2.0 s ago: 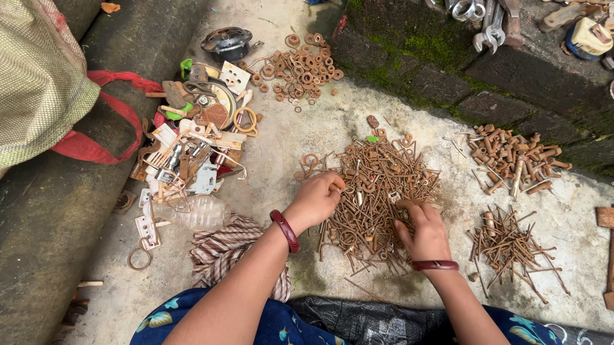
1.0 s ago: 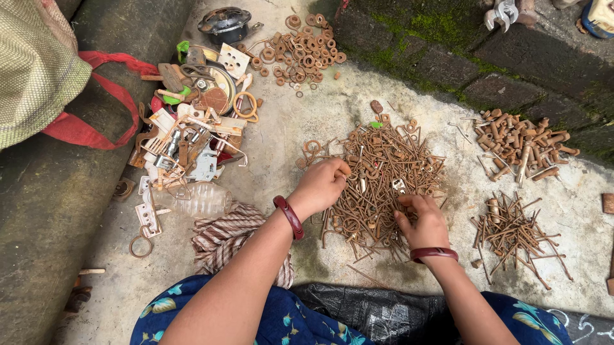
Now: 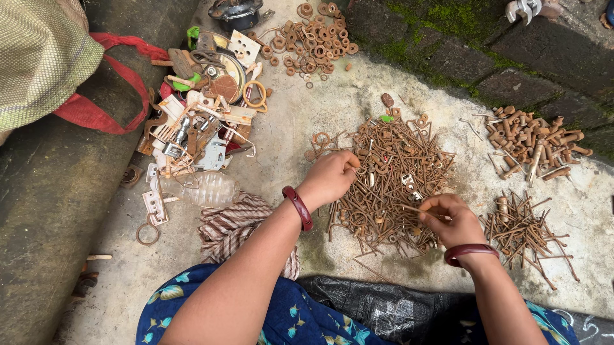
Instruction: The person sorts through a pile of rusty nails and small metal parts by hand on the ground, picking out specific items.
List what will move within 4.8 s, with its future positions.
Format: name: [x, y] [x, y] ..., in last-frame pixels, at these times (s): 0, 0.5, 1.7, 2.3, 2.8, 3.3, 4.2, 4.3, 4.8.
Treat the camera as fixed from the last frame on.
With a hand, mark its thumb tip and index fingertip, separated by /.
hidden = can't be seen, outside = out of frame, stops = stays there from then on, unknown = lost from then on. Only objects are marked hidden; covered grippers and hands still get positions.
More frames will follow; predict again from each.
long rusty nail: [418, 210] [530, 234] hidden hidden hidden hidden hidden hidden hidden
right hand: [421, 217]/[422, 211] [508, 233]/[521, 228] [445, 214]/[448, 208] [427, 242]/[425, 226] [423, 264]/[414, 257] [463, 224]/[459, 209] [425, 195]/[432, 174] [403, 202]/[409, 178] [443, 231]/[440, 215]

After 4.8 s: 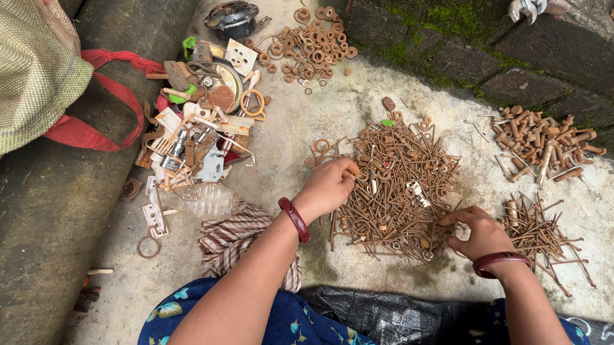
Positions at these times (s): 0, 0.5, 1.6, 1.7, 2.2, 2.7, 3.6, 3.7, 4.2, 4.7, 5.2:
left hand: [349, 178]/[354, 173] [352, 181]/[355, 174] [353, 179]/[356, 174] [353, 178]/[356, 174] [351, 181]/[354, 174] [349, 181]/[353, 173] [348, 177]/[352, 172] [348, 176]/[352, 171] [343, 171]/[344, 162] [316, 155]/[310, 136] [340, 166]/[346, 162]
right hand: [447, 237]/[444, 220] [421, 206]/[423, 199] [444, 206]/[448, 200] [443, 202]/[449, 199] [443, 203]/[448, 193] [436, 202]/[443, 192] [438, 214]/[446, 208] [442, 208]/[447, 199] [398, 194]/[397, 190] [365, 113]/[376, 105] [405, 210]/[395, 193]

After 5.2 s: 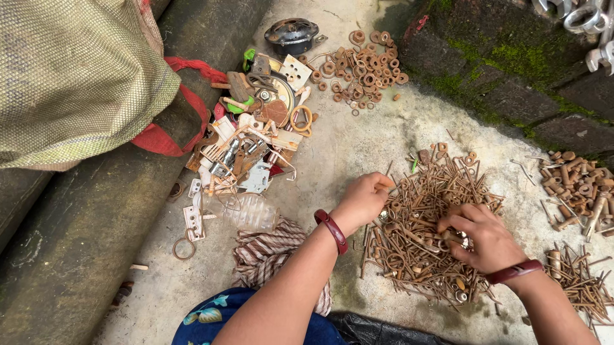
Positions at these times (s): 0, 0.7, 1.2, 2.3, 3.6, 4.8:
left hand: [384, 190]/[391, 186] [388, 216]/[393, 206] [400, 222]/[402, 214] [398, 210]/[401, 203] [399, 189]/[404, 183] [403, 182]/[408, 179]
right hand: [446, 244]/[437, 225] [433, 264]/[445, 223] [524, 241]/[531, 228] [468, 244]/[480, 221] [536, 305]/[535, 294] [502, 226]/[507, 215]

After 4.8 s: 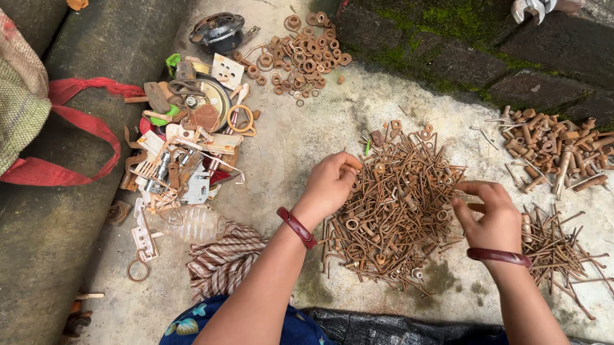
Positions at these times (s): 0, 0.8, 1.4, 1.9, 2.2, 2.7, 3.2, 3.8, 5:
short rusty metal cylinder: [377, 138] [377, 138] [377, 138] [377, 138] [399, 178] [442, 255] outside outside hidden
left hand: [350, 172]/[356, 167] [347, 162]/[355, 152] [334, 166]/[338, 162] [333, 163]/[335, 157] [338, 162]/[341, 158] [376, 196]/[376, 188] [371, 191]/[370, 180] [365, 184]/[368, 173] [368, 189]/[368, 182]
right hand: [456, 202]/[461, 190] [571, 183]/[572, 177] [402, 223]/[409, 195] [389, 141]/[381, 128] [381, 149]/[384, 139] [448, 260]/[448, 248] outside [418, 230]/[428, 201] [418, 211]/[419, 191]

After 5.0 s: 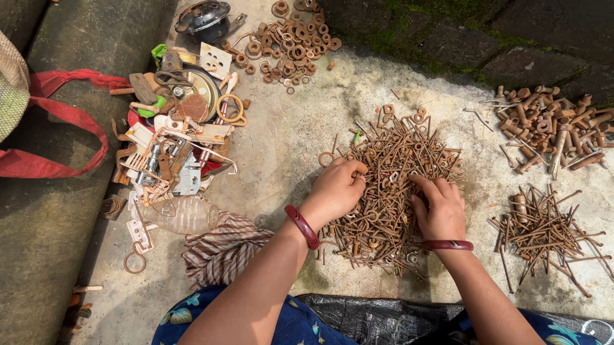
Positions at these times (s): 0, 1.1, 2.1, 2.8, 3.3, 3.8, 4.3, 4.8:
left hand: [362, 177]/[363, 171] [362, 175]/[363, 171] [354, 170]/[356, 167] [358, 173]/[360, 168] [356, 172]/[359, 167] [362, 173]/[363, 167] [392, 185]/[399, 189] [347, 164]/[352, 163]
right hand: [413, 198]/[415, 178] [421, 192]/[423, 183] [431, 198]/[432, 186] [417, 197]/[415, 190] [410, 192]/[410, 179] [426, 184]/[422, 179] [409, 178]/[414, 171] [416, 139]/[416, 132]

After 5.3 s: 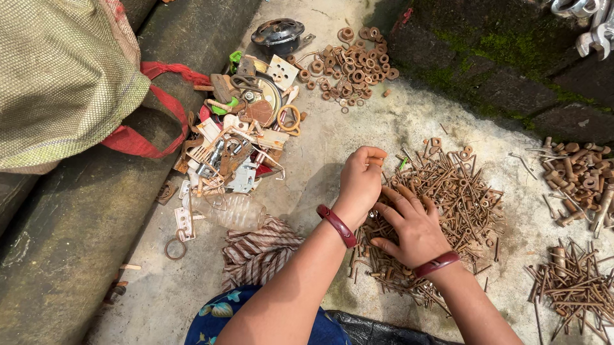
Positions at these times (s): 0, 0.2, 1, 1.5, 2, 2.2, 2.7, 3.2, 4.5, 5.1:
rusty square nut: [436, 144] [436, 144] [436, 144] [443, 144] [411, 86] hidden hidden hidden hidden hidden
left hand: [376, 164]/[383, 156] [373, 164]/[381, 160] [371, 159]/[379, 156] [376, 179]/[381, 170] [371, 176]/[370, 170] [367, 184]/[365, 177] [372, 162]/[379, 156] [393, 197]/[399, 194] [395, 183]/[396, 179] [391, 193]/[393, 181]
right hand: [377, 240]/[379, 203] [394, 232]/[398, 202] [419, 214]/[416, 184] [441, 147]/[447, 137] [455, 97]/[459, 90] [452, 163]/[451, 156] [474, 227]/[477, 210] [433, 240]/[426, 221] [431, 169]/[433, 157] [447, 190]/[446, 172]

